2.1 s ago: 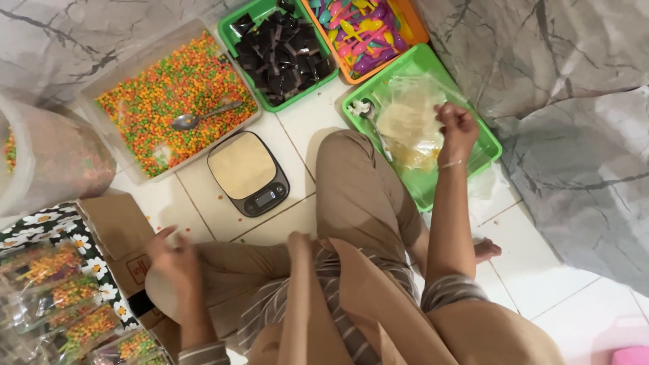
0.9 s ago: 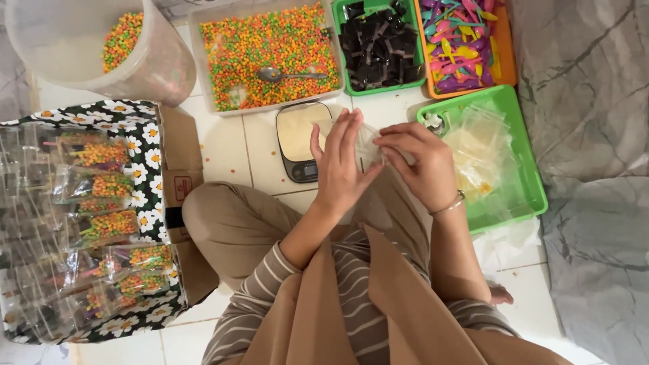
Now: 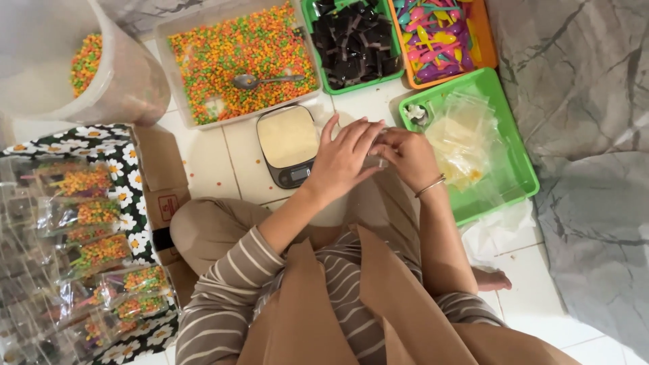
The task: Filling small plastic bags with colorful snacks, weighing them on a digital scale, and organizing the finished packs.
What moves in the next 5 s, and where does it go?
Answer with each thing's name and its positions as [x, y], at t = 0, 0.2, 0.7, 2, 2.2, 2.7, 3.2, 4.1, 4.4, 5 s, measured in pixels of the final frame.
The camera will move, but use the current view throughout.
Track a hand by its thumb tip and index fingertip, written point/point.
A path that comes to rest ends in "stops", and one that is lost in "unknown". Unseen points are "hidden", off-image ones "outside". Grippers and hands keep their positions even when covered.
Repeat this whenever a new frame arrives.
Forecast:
small clear zip bag: [373, 154] [378, 123] [386, 96] [381, 101] [373, 99] [328, 117] [177, 126] [170, 127] [168, 122] [159, 119]
small pink plastic spoon: hidden hidden hidden [381, 84] [368, 103] [268, 116] [168, 128] [162, 127] [159, 123] [151, 120]
metal scooping spoon: [264, 80] [264, 80] [264, 80] [264, 80] [264, 80] [264, 80] [282, 87] [314, 35] [286, 78] [242, 40]
left hand: [385, 168]/[384, 120] [386, 148]/[378, 94] [402, 118]/[383, 63] [395, 118]/[371, 61] [390, 117]/[361, 64] [355, 125]/[311, 85] [204, 119]/[141, 110] [202, 125]/[139, 112] [199, 119]/[134, 108] [192, 116]/[126, 102]
right hand: [370, 151]/[374, 149] [391, 125]/[390, 118] [430, 63]/[427, 58] [399, 80]/[394, 76] [384, 98]/[380, 85] [328, 110]/[326, 110] [310, 81]/[308, 80] [338, 57]/[330, 41] [313, 83]/[301, 79] [268, 49]/[252, 39]

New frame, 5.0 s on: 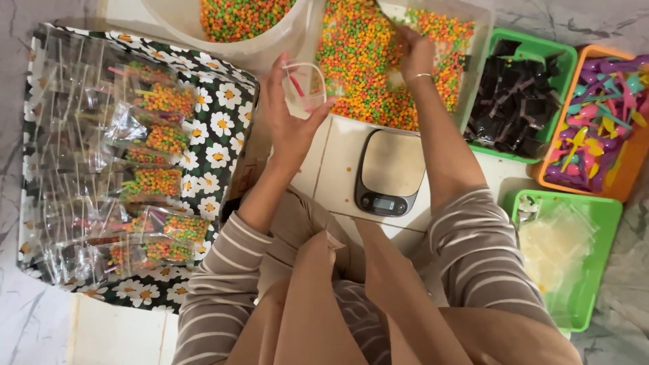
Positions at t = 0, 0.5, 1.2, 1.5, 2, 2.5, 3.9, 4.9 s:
small clear zip bag: [304, 88] [303, 88] [332, 84] [353, 74] [380, 73] [345, 55] [371, 64] [331, 56]
small pink plastic spoon: [296, 85] [295, 85] hidden hidden hidden hidden hidden [321, 50]
metal scooping spoon: [390, 19] [376, 78] [378, 95] [443, 68] [425, 60] [420, 54] [420, 53] [391, 108]
left hand: [335, 100]/[285, 56] [332, 100]/[285, 55] [354, 97]/[317, 53] [369, 84]/[342, 44] [393, 87]/[380, 38] [355, 70]/[335, 27] [382, 80]/[360, 33] [350, 66]/[318, 28]
right hand: [408, 43]/[399, 24] [409, 83]/[407, 76] [403, 94]/[399, 90] [467, 70]/[463, 66] [452, 51]/[453, 50] [463, 70]/[465, 62] [461, 49]/[463, 48] [417, 102]/[415, 100]

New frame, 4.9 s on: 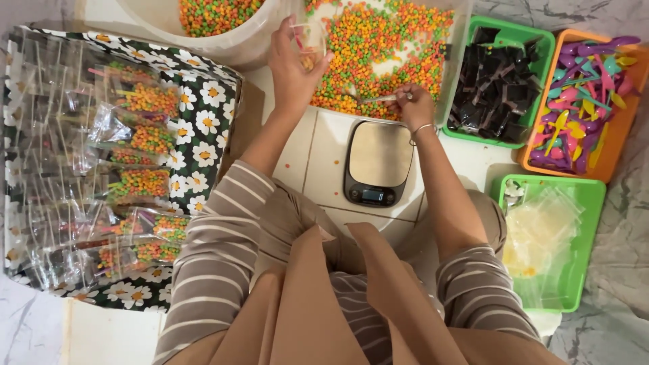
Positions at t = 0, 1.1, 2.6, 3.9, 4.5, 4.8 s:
small clear zip bag: [309, 46] [338, 47] [345, 51] [352, 52] [365, 65] [374, 65]
metal scooping spoon: [375, 99] [376, 31] [402, 31] [397, 76] hidden hidden
left hand: [330, 56]/[294, 17] [361, 63]/[322, 16] [363, 65]/[330, 19] [371, 38]/[326, 8] [355, 52]/[342, 53] [363, 67]/[347, 68]
right hand: [400, 92]/[398, 91] [424, 57]/[414, 48] [450, 30]/[446, 29] [358, 102]/[365, 65] [380, 99]/[380, 92] [395, 91]/[391, 74]

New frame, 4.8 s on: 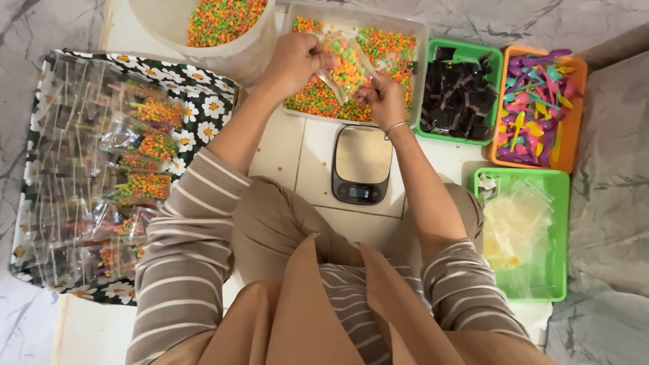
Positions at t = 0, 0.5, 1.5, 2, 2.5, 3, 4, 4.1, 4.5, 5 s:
small clear zip bag: [345, 67] [350, 76] [358, 65] [348, 80] [345, 79] [343, 78] [356, 80] [356, 84] [354, 102] [366, 127]
small pink plastic spoon: hidden hidden hidden [353, 102] [352, 99] hidden hidden hidden hidden [365, 149]
left hand: [334, 64]/[321, 66] [346, 68]/[329, 65] [336, 78]/[337, 72] [348, 75]/[342, 84] [345, 72]/[337, 82] [340, 70]/[338, 84] [352, 85]/[351, 77] [354, 88]/[353, 69] [352, 84]/[357, 76] [368, 109]/[370, 102]
right hand: [366, 91]/[361, 77] [357, 86]/[359, 83] [368, 77]/[366, 70] [357, 75]/[358, 82] [356, 75]/[368, 65] [359, 76]/[362, 65] [371, 86]/[370, 79] [372, 87]/[370, 82] [374, 95]/[375, 79] [383, 106]/[382, 100]

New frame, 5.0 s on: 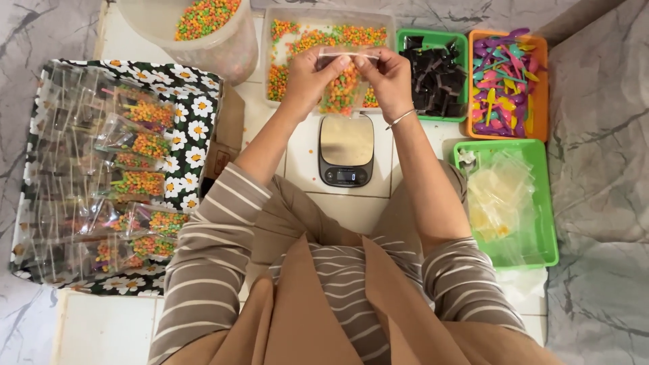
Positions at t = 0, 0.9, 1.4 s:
small pink plastic spoon: [345, 103] [348, 115] [347, 116]
left hand: [344, 63]/[345, 58] [346, 113]/[343, 103] [334, 99]/[337, 104]

